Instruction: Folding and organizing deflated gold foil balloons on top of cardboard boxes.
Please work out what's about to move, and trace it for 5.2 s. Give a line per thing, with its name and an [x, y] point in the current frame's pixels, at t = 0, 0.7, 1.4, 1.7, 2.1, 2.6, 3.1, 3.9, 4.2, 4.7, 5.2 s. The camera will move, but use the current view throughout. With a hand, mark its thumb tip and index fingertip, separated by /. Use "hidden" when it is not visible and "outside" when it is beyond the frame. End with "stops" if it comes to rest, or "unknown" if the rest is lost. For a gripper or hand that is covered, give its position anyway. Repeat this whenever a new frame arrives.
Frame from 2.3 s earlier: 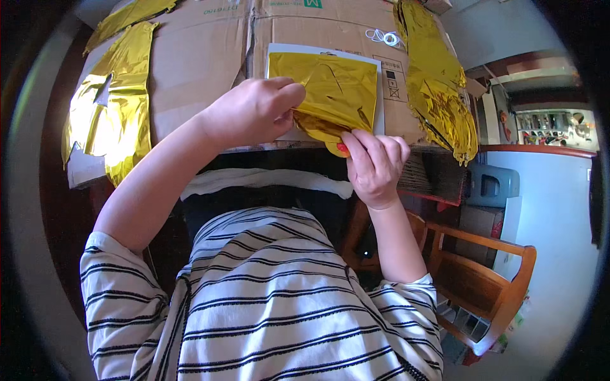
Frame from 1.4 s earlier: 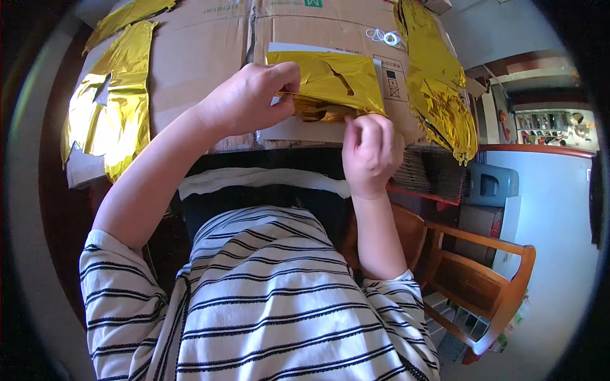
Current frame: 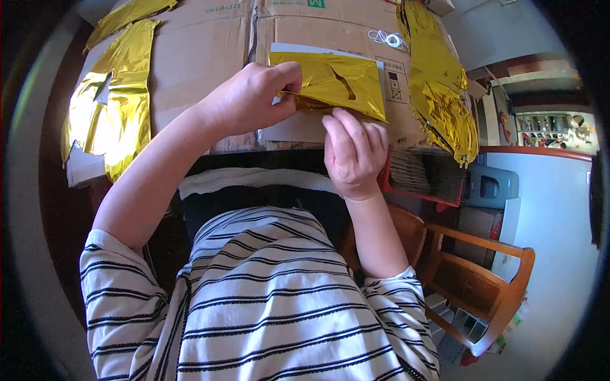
left hand: [289, 100]/[292, 87] [289, 98]/[291, 87] [289, 102]/[305, 83] [291, 94]/[306, 75] [292, 89]/[305, 69] [293, 86]/[304, 64] [293, 85]/[304, 63] [299, 89]/[317, 72] [293, 112]/[312, 95] [304, 115]/[304, 86] unknown
right hand: [330, 128]/[327, 114] [317, 126]/[310, 102] [328, 130]/[327, 111] [363, 141]/[362, 126] [361, 125]/[364, 111] [353, 109]/[363, 113] [344, 117]/[342, 107] [310, 136]/[311, 104] [332, 133]/[343, 120] [374, 76]/[383, 57] unknown

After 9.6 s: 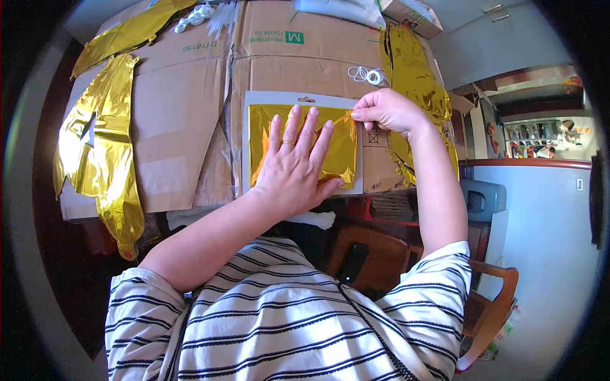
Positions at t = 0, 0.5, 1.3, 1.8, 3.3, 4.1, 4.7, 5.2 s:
right hand: [350, 115]/[353, 117] [354, 114]/[357, 121] [353, 111]/[356, 121] [350, 113]/[359, 122] [365, 144]/[374, 115] [369, 111]/[368, 100] [320, 149]/[339, 107] [377, 127]/[371, 94]

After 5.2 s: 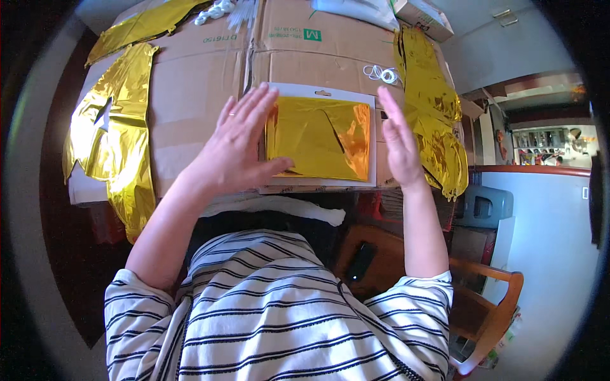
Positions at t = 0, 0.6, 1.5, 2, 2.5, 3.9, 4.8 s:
small white ribbon roll: [387, 75] [387, 75] [387, 75] [387, 75] [387, 75] [363, 70] [385, 150]
left hand: [284, 161]/[272, 86] [242, 153]/[243, 101] [272, 116]/[279, 84] [295, 161]/[295, 101] [197, 88]/[196, 72] [274, 162]/[283, 138] [293, 186]/[308, 171]
right hand: [389, 120]/[383, 90] [385, 159]/[388, 143] [377, 111]/[375, 103] [362, 120]/[360, 101] [326, 27]/[326, 28] [367, 65]/[369, 58] [383, 148]/[381, 145]

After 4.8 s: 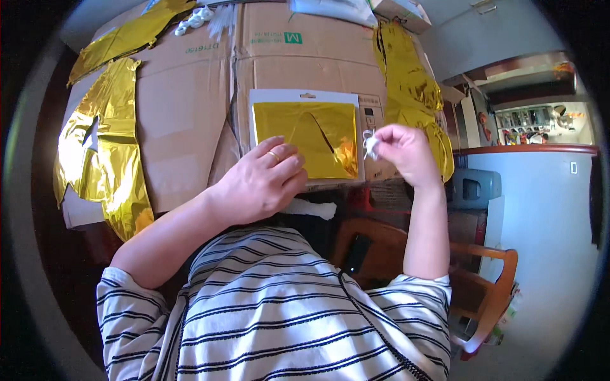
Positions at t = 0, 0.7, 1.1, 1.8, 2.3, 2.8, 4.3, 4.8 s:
small white ribbon roll: [372, 146] [351, 189] [325, 172] [331, 163] hidden hidden hidden hidden
left hand: [287, 188]/[300, 173] [293, 178]/[291, 172] [295, 163]/[288, 161] [295, 165]/[288, 161] [296, 177]/[295, 169] [299, 153]/[284, 95] [214, 104]/[212, 70] [227, 54]/[228, 40]
right hand: [370, 144]/[368, 142] [351, 188]/[350, 186] [329, 168]/[332, 169] [334, 181]/[335, 170] [356, 189]/[358, 180] [319, 129]/[337, 96] [348, 12]/[347, 10] [354, 7]/[351, 13]

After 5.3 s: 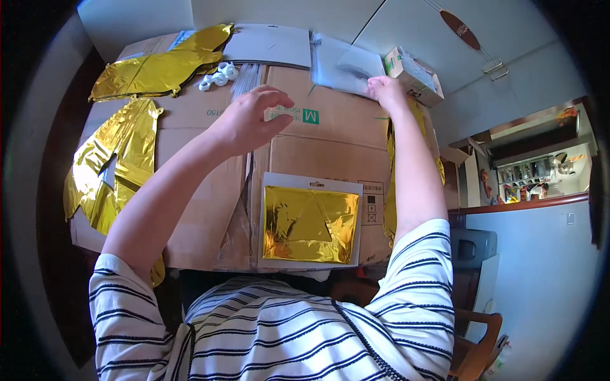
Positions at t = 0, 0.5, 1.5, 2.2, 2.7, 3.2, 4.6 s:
clear plastic bag: [345, 67] [345, 66] [350, 129] [342, 129] [351, 96] [362, 146] [322, 153]
left hand: [287, 117]/[289, 102] [284, 119]/[287, 103] [302, 92]/[313, 85] [321, 113]/[295, 109] [327, 150]/[335, 134] [325, 170]/[328, 150] [302, 154]/[312, 145]
right hand: [369, 82]/[364, 82] [358, 87]/[357, 84] [394, 134]/[387, 128] [391, 129]/[399, 117] [375, 131]/[364, 126] [363, 172]/[366, 170] [327, 264]/[326, 241]

